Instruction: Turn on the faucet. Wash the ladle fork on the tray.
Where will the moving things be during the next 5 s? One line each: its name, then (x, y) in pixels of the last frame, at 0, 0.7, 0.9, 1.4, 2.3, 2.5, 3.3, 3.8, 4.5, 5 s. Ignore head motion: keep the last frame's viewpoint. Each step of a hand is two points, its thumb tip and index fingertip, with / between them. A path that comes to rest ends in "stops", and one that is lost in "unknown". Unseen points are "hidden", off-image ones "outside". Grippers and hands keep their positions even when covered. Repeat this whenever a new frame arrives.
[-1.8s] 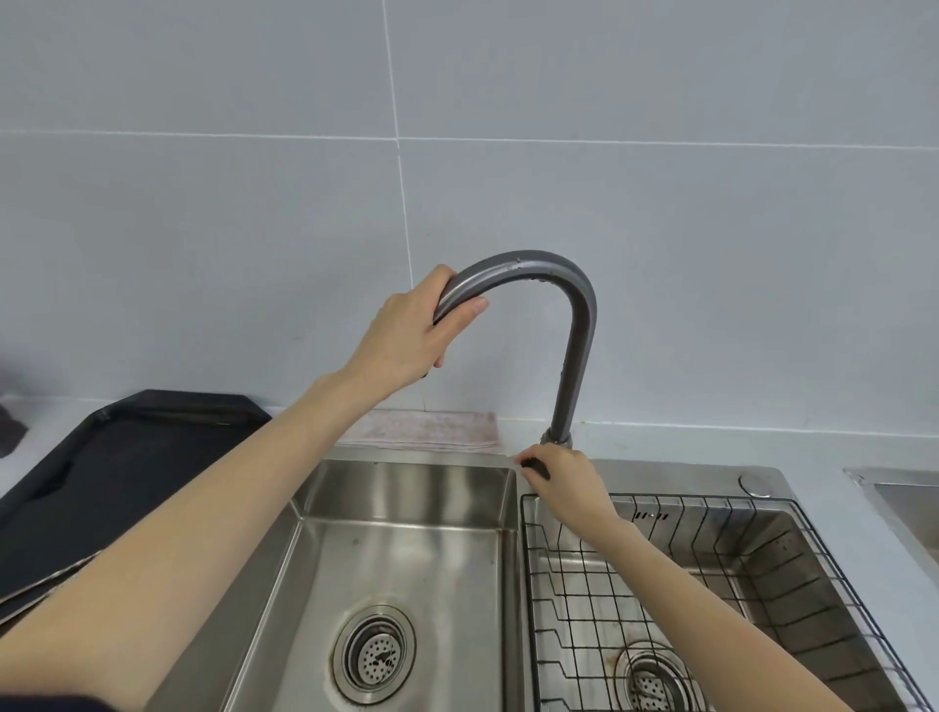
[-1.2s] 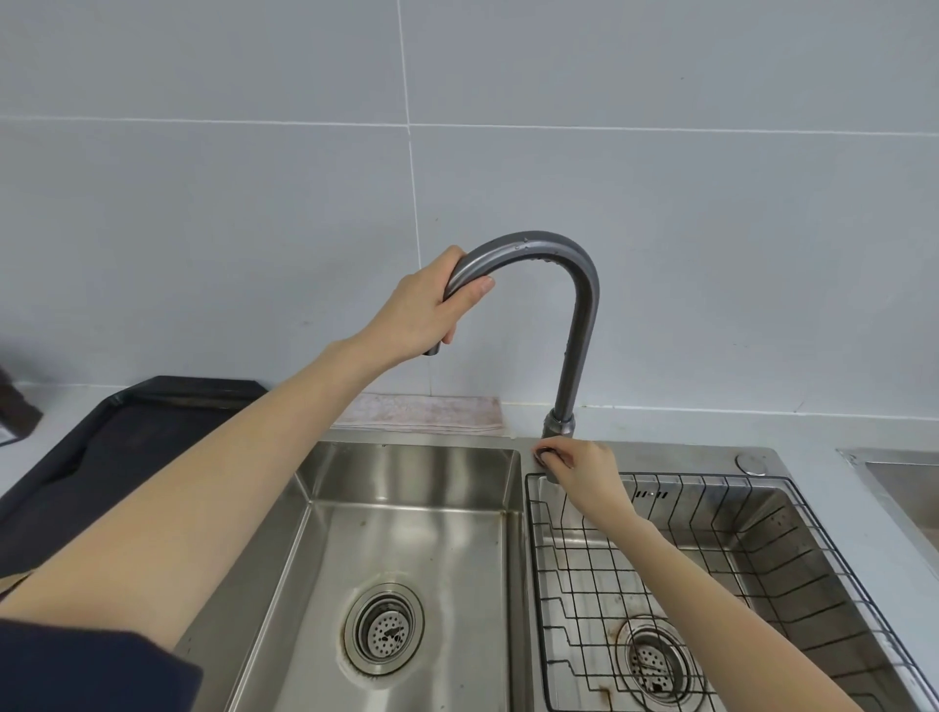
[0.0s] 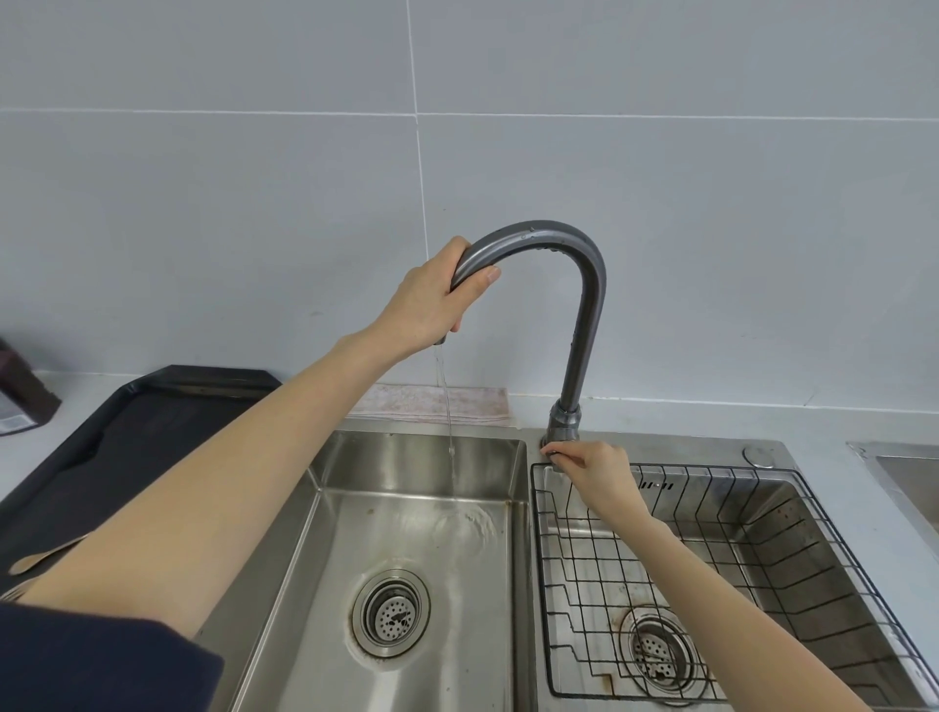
long twisted metal ladle fork: (66, 546) (66, 546) (66, 546) (66, 546) (66, 546) (66, 546) (126, 507) (122, 495) (196, 485) (353, 506)
left hand: (493, 264)/(477, 272) (494, 263)/(476, 272) (494, 264)/(478, 269) (429, 340)/(420, 268) (212, 498)/(224, 427) (178, 502)/(190, 444) (173, 490)/(179, 484) (165, 475)/(169, 474) (260, 454)/(275, 452) (400, 472)/(403, 472)
right hand: (555, 452)/(544, 447) (558, 454)/(546, 451) (555, 455)/(545, 449) (501, 474)/(511, 425) (285, 522)/(307, 476) (243, 517)/(261, 482) (210, 482)/(205, 473) (190, 461)/(189, 454) (277, 423)/(268, 430) (417, 421)/(402, 421)

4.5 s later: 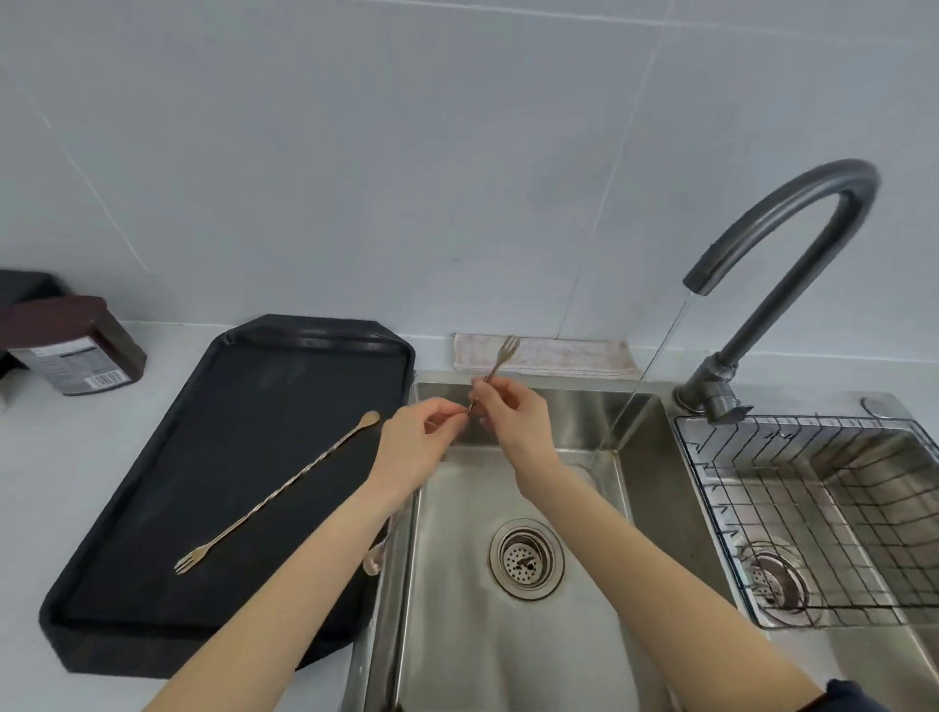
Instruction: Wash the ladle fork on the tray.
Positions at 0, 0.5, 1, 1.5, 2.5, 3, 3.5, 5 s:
long twisted metal ladle fork: (445, 448) (632, 467) (660, 438) (666, 433) (650, 425) (644, 424) (664, 434) (668, 404)
left hand: (470, 412)/(478, 410) (623, 430)/(638, 430) (644, 410)/(652, 409) (650, 409)/(658, 410) (654, 406)/(665, 400) (659, 417)/(653, 422) (662, 365)/(684, 364) (666, 360)/(670, 365)
right hand: (481, 379)/(475, 388) (636, 377)/(629, 378) (658, 337)/(637, 337) (658, 330)/(641, 337) (662, 380)/(638, 387) (635, 471)/(627, 480) (643, 499)/(631, 504) (642, 464)/(642, 476)

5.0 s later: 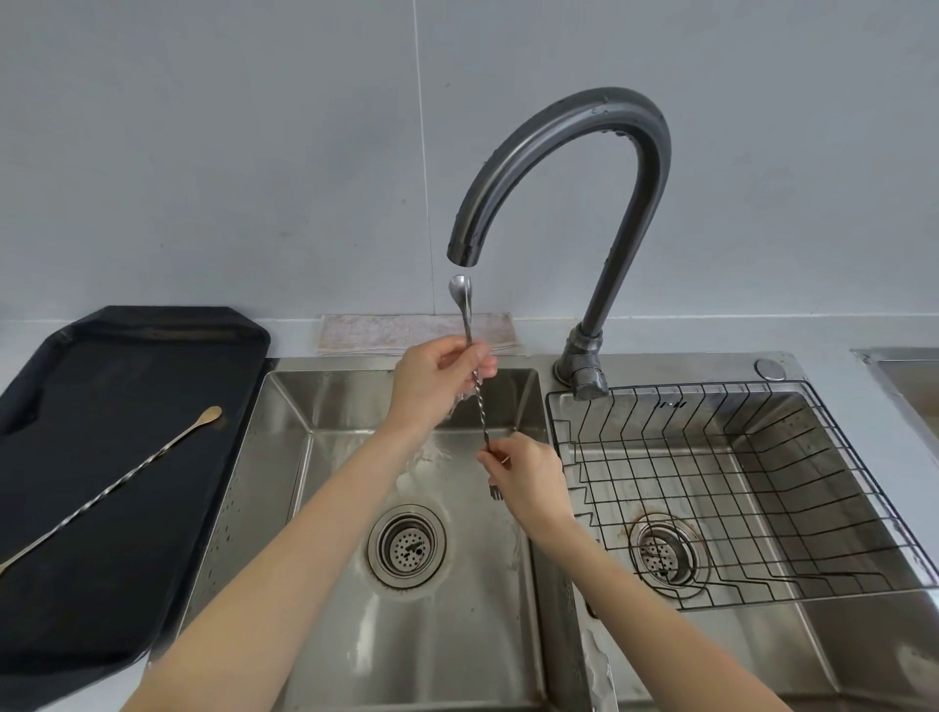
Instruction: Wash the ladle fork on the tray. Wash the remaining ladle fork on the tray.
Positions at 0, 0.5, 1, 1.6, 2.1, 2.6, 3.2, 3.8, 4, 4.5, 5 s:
long twisted metal ladle fork: (478, 389) (482, 410) (480, 386) (435, 334) (424, 341) (407, 396) (418, 491) (420, 509) stops
left hand: (480, 340)/(490, 344) (479, 325)/(490, 327) (481, 315)/(498, 329) (434, 318)/(444, 322) (400, 332)/(414, 329) (387, 392)/(394, 388) (373, 487)/(375, 481) (367, 505)/(376, 503) (363, 501)/(370, 499) (294, 476)/(300, 450) (123, 478)/(132, 445)
right hand: (481, 451)/(485, 464) (487, 469)/(493, 476) (481, 436)/(478, 439) (468, 373)/(466, 379) (466, 331)/(464, 332) (464, 394)/(455, 392) (468, 483)/(462, 483) (471, 500)/(460, 500) (470, 504)/(458, 499) (399, 497)/(388, 465) (219, 472)/(210, 450)

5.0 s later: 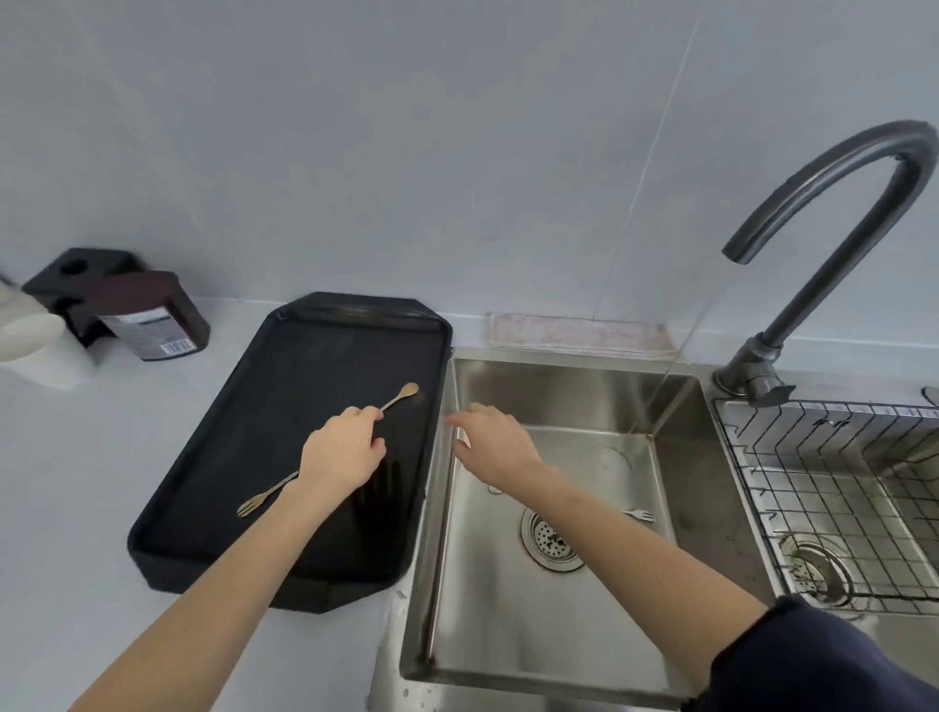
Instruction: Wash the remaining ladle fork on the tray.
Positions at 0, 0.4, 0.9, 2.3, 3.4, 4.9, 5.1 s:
long twisted metal ladle fork: (332, 448) (331, 446) (347, 440) (648, 458) (657, 425) (676, 388) (678, 383)
left hand: (378, 429)/(376, 404) (348, 434)/(342, 420) (356, 425)/(350, 425) (655, 444)/(657, 442) (655, 418)/(665, 413) (704, 346)/(701, 347) (700, 305)/(706, 312)
right hand: (457, 432)/(440, 414) (381, 436)/(380, 435) (373, 429)/(362, 435) (654, 405)/(661, 407) (681, 337)/(665, 337) (669, 442)/(665, 449) (668, 440)/(672, 452)

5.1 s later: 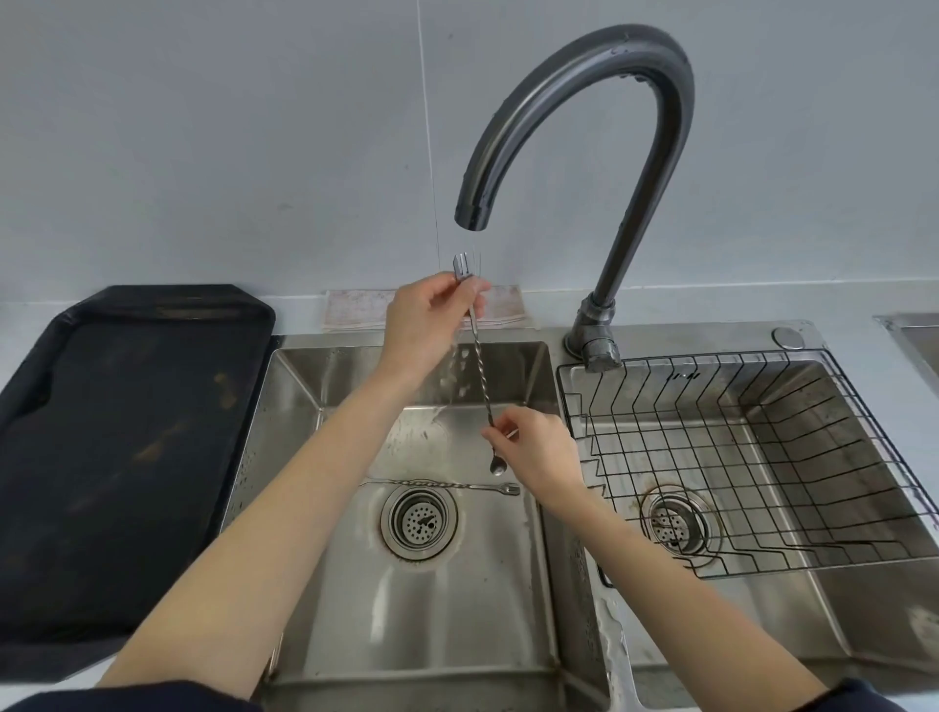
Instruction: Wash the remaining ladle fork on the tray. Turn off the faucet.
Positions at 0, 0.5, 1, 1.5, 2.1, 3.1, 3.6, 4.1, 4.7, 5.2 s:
long twisted metal ladle fork: (480, 364) (483, 355) (477, 361) (485, 353) (464, 303) (409, 416) (413, 507) (420, 524) stops
left hand: (475, 277)/(489, 282) (492, 295)/(503, 304) (470, 288)/(486, 295) (495, 263)/(512, 270) (448, 243)/(472, 239) (341, 393)/(341, 397) (345, 506)/(342, 504) (348, 526)/(347, 536) (364, 487)/(357, 482) (441, 339)/(410, 289)
right hand: (483, 426)/(491, 437) (484, 411)/(489, 420) (482, 417)/(494, 425) (480, 409)/(483, 416) (470, 314)/(468, 320) (487, 427)/(485, 425) (489, 496)/(484, 495) (502, 504)/(490, 509) (490, 486)/(475, 466) (540, 415)/(525, 390)

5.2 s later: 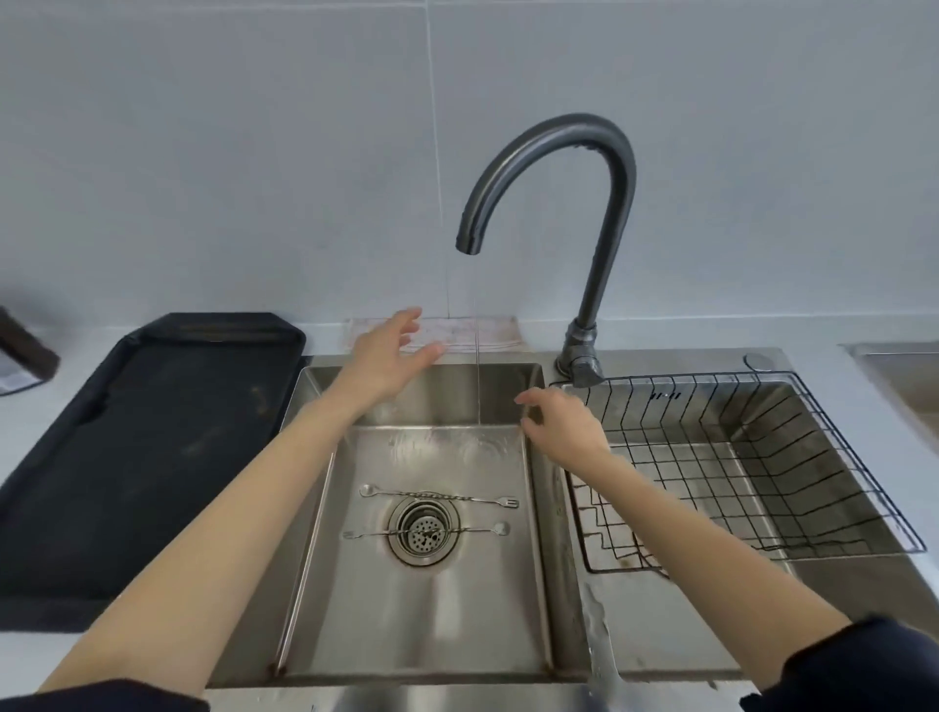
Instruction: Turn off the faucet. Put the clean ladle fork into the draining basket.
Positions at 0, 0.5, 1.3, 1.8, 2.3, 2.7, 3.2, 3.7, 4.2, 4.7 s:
long twisted metal ladle fork: (425, 531) (425, 531) (425, 531) (425, 531) (425, 531) (425, 531) (425, 531) (420, 533) (423, 518) (431, 483)
left hand: (444, 340)/(421, 304) (519, 195)/(489, 176) (515, 162)/(500, 168) (516, 167)/(503, 166) (450, 301)/(442, 256) (420, 399)/(414, 366) (408, 490)/(411, 472) (404, 529)/(408, 526) (406, 508)/(409, 509) (416, 474)/(417, 472)
right hand: (528, 413)/(516, 395) (588, 361)/(579, 346) (579, 356)/(576, 359) (576, 335)/(571, 338) (523, 373)/(514, 350) (487, 432)/(479, 409) (468, 495)/(461, 484) (470, 523)/(462, 520) (476, 509)/(465, 501) (487, 472)/(484, 468)

